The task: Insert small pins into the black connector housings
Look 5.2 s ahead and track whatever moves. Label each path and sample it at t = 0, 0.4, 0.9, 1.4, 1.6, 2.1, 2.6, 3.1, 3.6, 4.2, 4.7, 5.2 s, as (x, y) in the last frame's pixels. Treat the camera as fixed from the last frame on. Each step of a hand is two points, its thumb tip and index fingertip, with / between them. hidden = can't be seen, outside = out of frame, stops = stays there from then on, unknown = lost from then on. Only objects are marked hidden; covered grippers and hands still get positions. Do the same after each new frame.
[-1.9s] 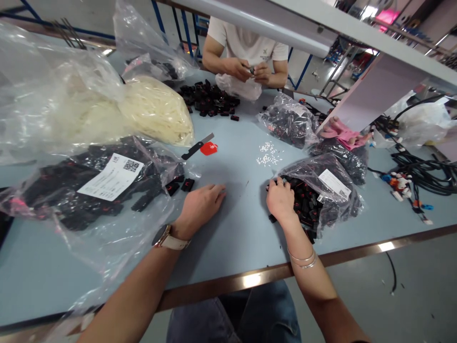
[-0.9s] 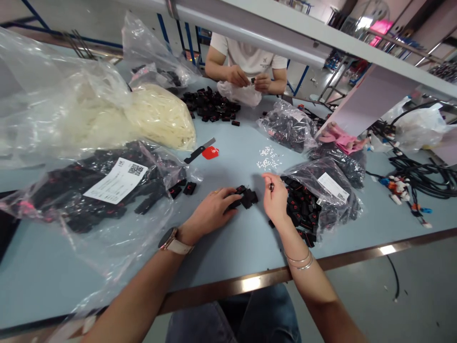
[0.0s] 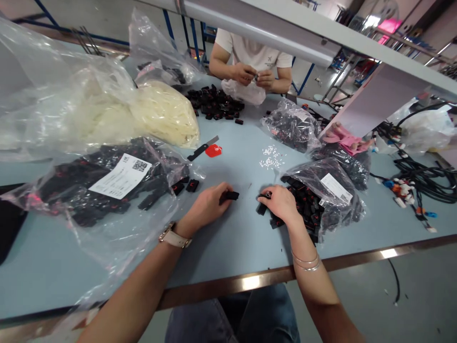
small metal snips: (266, 195) (284, 169) (275, 167) (272, 169) (268, 169) (260, 175) (249, 189) (243, 191) (239, 193) (237, 200) (247, 192) (244, 193)
black connector housing: (230, 195) (238, 198) (240, 201) (240, 201) (240, 201) (233, 193) (226, 191) (224, 192) (224, 193) stops
left hand: (228, 201)/(232, 195) (235, 201)/(231, 200) (239, 202)/(240, 197) (237, 203)/(239, 199) (237, 203)/(238, 200) (230, 197)/(233, 193) stops
right hand: (258, 197)/(261, 195) (274, 166)/(272, 167) (274, 170)/(272, 169) (272, 171)/(269, 170) (272, 170)/(267, 171) (251, 176)/(248, 178) (239, 188)/(238, 192) (235, 191)/(231, 191) (234, 193)/(231, 191) (238, 200)/(229, 193) (239, 192)/(234, 184) (238, 194)/(233, 185)

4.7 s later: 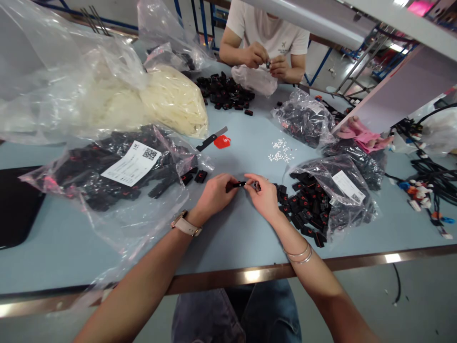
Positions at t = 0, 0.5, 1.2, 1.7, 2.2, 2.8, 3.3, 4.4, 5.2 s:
small metal snips: (255, 186) (253, 187) (244, 196) (249, 195) (267, 191) (257, 190) stops
right hand: (247, 185)/(243, 177) (246, 187)/(241, 178) (245, 191)/(236, 189) (249, 193)/(237, 184) (269, 182)/(257, 175) (255, 182)/(251, 187) (250, 182)/(248, 189) (255, 180)/(251, 189) (252, 179)/(251, 190)

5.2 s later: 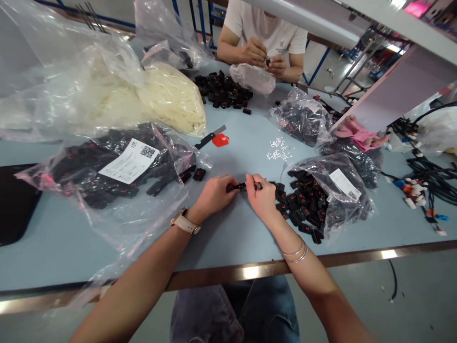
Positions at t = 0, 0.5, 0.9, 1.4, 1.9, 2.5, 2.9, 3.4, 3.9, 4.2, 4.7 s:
small metal snips: (252, 186) (292, 178) (289, 180) (278, 180) (280, 169) (272, 154) (269, 156) (260, 175) (253, 184) (253, 184) (249, 188)
black connector housing: (234, 187) (213, 174) (214, 175) stops
black connector housing: hidden (271, 185) (271, 185) (264, 182) (246, 189) (244, 187) (243, 186) (240, 186) (235, 186) stops
left hand: (235, 190)/(235, 190) (211, 174)/(213, 170) (211, 172)/(208, 169) (246, 193)/(246, 181) (245, 192)/(248, 187) (243, 191)/(246, 186) (242, 190)/(245, 186) (241, 189)/(241, 186) stops
right hand: (250, 177)/(249, 188) (289, 168)/(278, 174) (281, 182)/(284, 180) (272, 174)/(272, 187) (272, 166)/(272, 171) (270, 157)/(271, 157) (270, 158)/(271, 159) (251, 174)/(249, 175) (244, 185)/(242, 185) (245, 186)/(242, 185) (248, 188)/(242, 187)

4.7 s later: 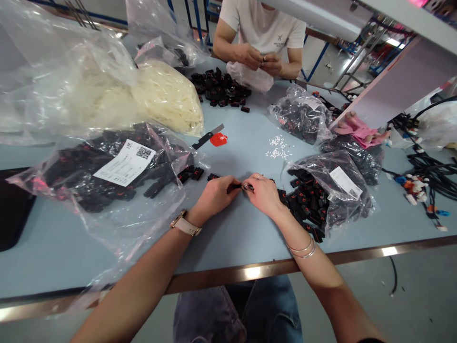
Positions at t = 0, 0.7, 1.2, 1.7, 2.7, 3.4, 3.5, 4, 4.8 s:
small metal snips: (249, 188) (254, 186) (255, 185) (254, 185) (246, 189) (250, 191) (249, 193) (251, 191) (264, 188)
right hand: (247, 187)/(242, 187) (246, 185)/(240, 184) (245, 184)/(244, 182) (245, 184)/(243, 184) (245, 189)/(245, 189) (245, 188)/(239, 183) (245, 189)/(238, 183) (246, 188)/(239, 183) (270, 175)/(255, 173)

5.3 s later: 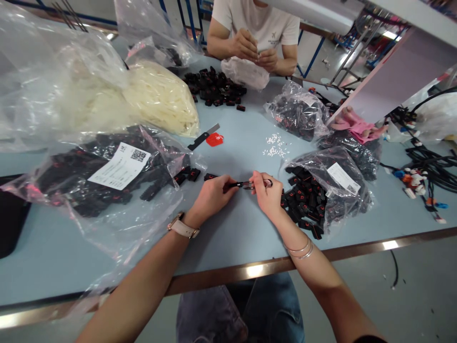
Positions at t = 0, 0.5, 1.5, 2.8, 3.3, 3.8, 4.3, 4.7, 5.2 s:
black connector housing: (233, 185) (232, 185) (231, 186) (232, 186) (231, 186) (230, 183) (213, 173) hidden hidden
left hand: (236, 188)/(235, 188) (236, 188)/(235, 188) (235, 189)/(235, 188) (235, 188)/(235, 189) (235, 188)/(235, 188) (230, 185)/(227, 184) (212, 177)/(212, 176) (180, 168)/(186, 165) (187, 171)/(193, 171)
right hand: (255, 174)/(249, 182) (252, 174)/(247, 183) (245, 174)/(244, 185) (247, 176)/(245, 186) (247, 176)/(245, 186) (261, 173)/(253, 181) (259, 174)/(251, 182) stops

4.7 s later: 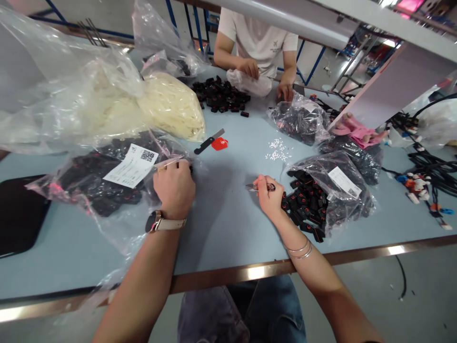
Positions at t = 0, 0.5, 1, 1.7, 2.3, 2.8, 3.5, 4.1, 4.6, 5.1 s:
small metal snips: (261, 187) (262, 187) (289, 173) (257, 192) (272, 155) (268, 154) (270, 151) (264, 160) (256, 187) (252, 190)
black connector housing: hidden hidden (270, 185) (247, 192) (246, 196) (246, 195) (245, 195) (242, 192) (237, 191) (236, 191)
left hand: (187, 171)/(192, 168) (193, 173)/(198, 173) (219, 177)/(220, 176) (245, 196)/(247, 190) (243, 198)/(244, 197) (243, 197)/(244, 196) (242, 196)/(243, 196) (240, 193)/(241, 192) stops
right hand: (261, 177)/(254, 185) (260, 177)/(254, 186) (284, 169)/(282, 173) (254, 193)/(247, 191) (271, 159)/(272, 161) (270, 155)/(271, 158) (272, 154)/(272, 154) (253, 163)/(252, 166) (246, 188)/(243, 189) (246, 191)/(243, 191)

